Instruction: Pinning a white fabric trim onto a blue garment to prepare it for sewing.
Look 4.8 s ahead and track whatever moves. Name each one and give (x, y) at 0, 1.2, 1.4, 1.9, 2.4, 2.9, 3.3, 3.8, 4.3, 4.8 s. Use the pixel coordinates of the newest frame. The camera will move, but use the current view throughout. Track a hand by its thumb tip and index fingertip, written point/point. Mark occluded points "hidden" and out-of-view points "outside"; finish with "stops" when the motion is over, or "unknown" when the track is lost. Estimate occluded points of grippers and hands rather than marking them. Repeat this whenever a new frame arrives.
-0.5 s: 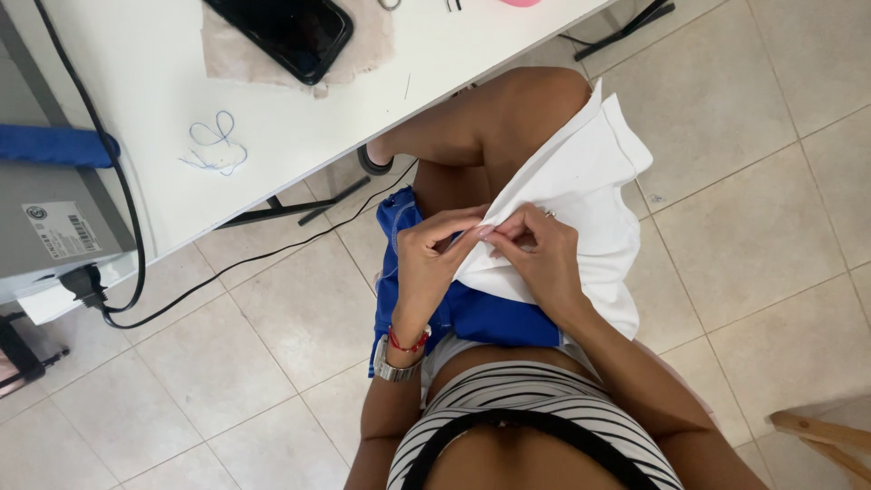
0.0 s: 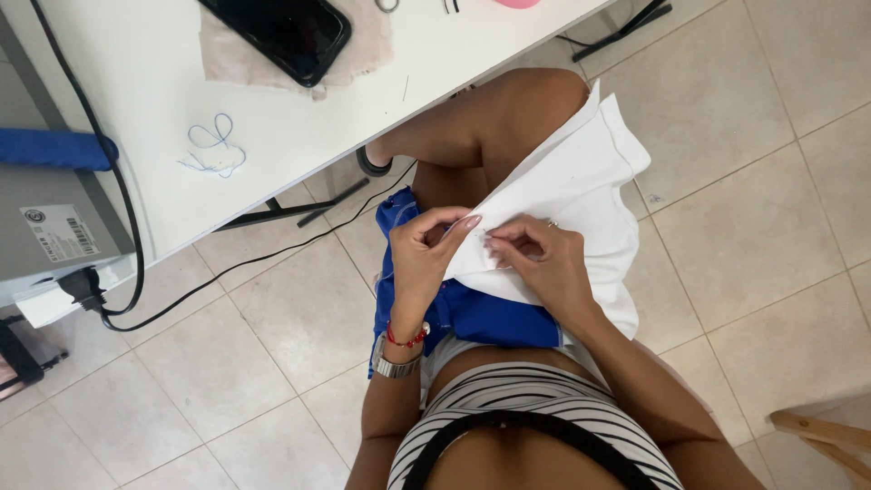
blue garment with white fabric trim: (506, 279) (517, 273) (520, 269) (528, 285) (512, 264) (507, 266) (504, 265) (506, 264) (503, 265) (498, 266)
left hand: (476, 221)/(474, 213) (488, 225)/(499, 217) (487, 209)/(496, 204) (544, 245)/(535, 242) (481, 223)/(481, 220) (494, 211)/(478, 222) (492, 212)/(476, 229) (489, 217)/(478, 227) (510, 189)/(497, 186) (505, 182)/(507, 189)
right hand: (483, 246)/(489, 235) (555, 198)/(561, 158) (629, 154)/(632, 141) (666, 205)/(676, 192) (578, 162)/(613, 133) (603, 162)/(627, 160) (591, 140)/(615, 138) (583, 139)/(600, 125) (595, 129)/(605, 126) (594, 127)/(604, 118)

